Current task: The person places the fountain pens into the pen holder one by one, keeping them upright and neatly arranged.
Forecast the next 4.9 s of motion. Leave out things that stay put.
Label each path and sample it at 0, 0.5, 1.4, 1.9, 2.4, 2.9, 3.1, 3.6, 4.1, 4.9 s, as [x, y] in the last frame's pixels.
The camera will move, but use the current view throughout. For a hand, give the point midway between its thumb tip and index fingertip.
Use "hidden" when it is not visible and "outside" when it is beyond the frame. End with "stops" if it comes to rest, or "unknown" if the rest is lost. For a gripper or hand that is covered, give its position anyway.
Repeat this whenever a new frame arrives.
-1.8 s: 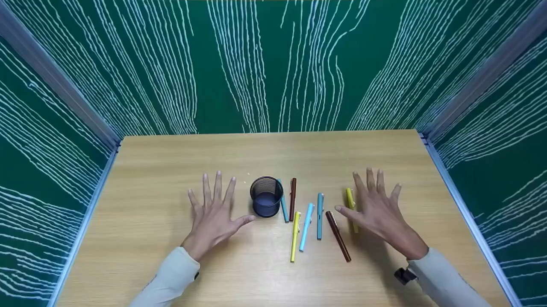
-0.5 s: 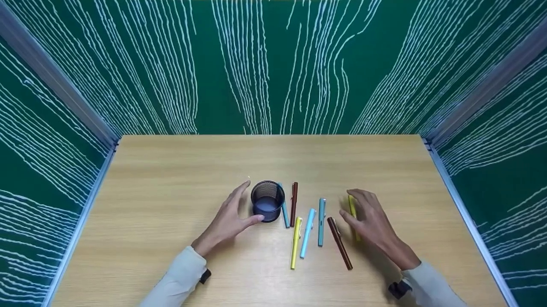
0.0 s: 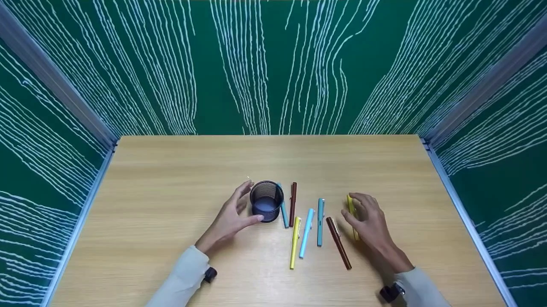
yellow fountain pen: [353, 216] [353, 216] [354, 214] [355, 214] [357, 209] [358, 202] [356, 200] [353, 198] [350, 196] [342, 192]
right hand: [357, 203] [359, 203] [360, 205] [361, 208] [365, 203] [365, 198] [365, 197] [362, 196] [359, 194] [352, 191]

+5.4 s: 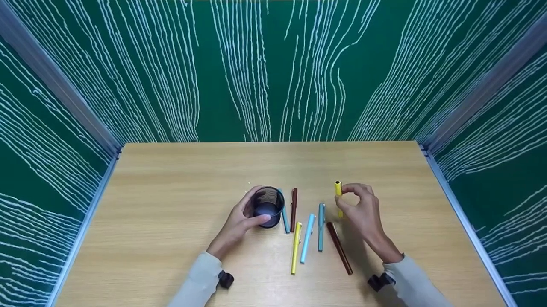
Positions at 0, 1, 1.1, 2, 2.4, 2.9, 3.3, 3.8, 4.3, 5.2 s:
yellow fountain pen: [339, 198] [328, 195] [327, 193] [314, 190] [303, 188] [293, 186] [287, 196] [283, 204] [272, 206] [272, 206]
right hand: [350, 194] [340, 189] [339, 188] [328, 187] [316, 184] [306, 181] [300, 191] [298, 202] [297, 203] [328, 211]

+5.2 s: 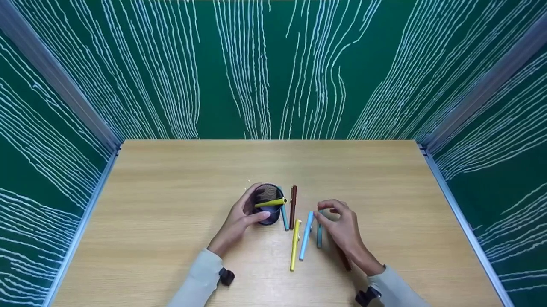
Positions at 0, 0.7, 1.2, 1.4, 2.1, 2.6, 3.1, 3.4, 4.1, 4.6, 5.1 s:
dark red fountain pen: [341, 250] [341, 250] [339, 244] [339, 241] [340, 241] [343, 235] [348, 223] [344, 219] [336, 208] [327, 199] [318, 194]
right hand: [327, 208] [343, 221] [345, 229] [344, 231] [344, 234] [349, 229] [354, 219] [351, 215] [342, 204] [336, 195] [327, 188]

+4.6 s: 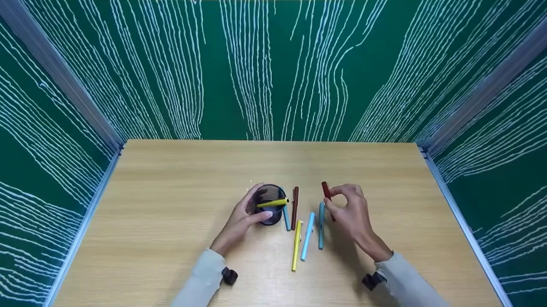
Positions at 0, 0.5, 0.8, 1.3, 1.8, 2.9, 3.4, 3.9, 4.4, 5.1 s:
dark red fountain pen: [329, 200] [320, 195] [314, 191] [304, 183] [299, 178] [287, 195] [284, 198] [281, 200] [276, 201] [276, 201]
right hand: [338, 196] [329, 189] [323, 186] [315, 178] [311, 174] [298, 194] [298, 197] [300, 198] [313, 200] [329, 204]

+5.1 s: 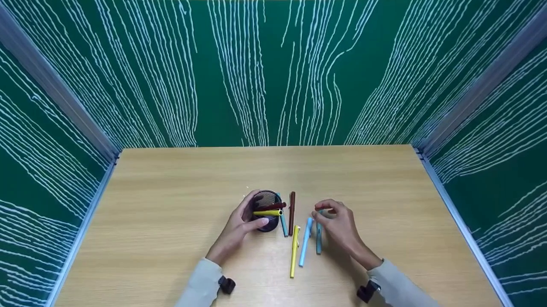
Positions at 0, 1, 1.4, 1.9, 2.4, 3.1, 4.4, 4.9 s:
teal fountain pen: [319, 232] [319, 232] [324, 226] [319, 226] [325, 226] [331, 224] [337, 220] [340, 227]
right hand: [325, 209] [332, 220] [331, 219] [330, 219] [334, 220] [334, 221] [343, 212] [346, 210]

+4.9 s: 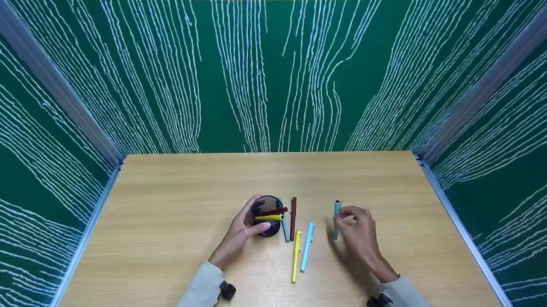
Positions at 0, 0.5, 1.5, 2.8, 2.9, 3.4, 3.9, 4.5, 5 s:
teal fountain pen: [336, 220] [337, 216] [332, 207] [314, 193] [313, 191] [303, 190] [292, 193] [283, 205] [268, 210]
right hand: [347, 215] [348, 212] [345, 205] [328, 190] [327, 188] [317, 186] [305, 191] [297, 203] [296, 202]

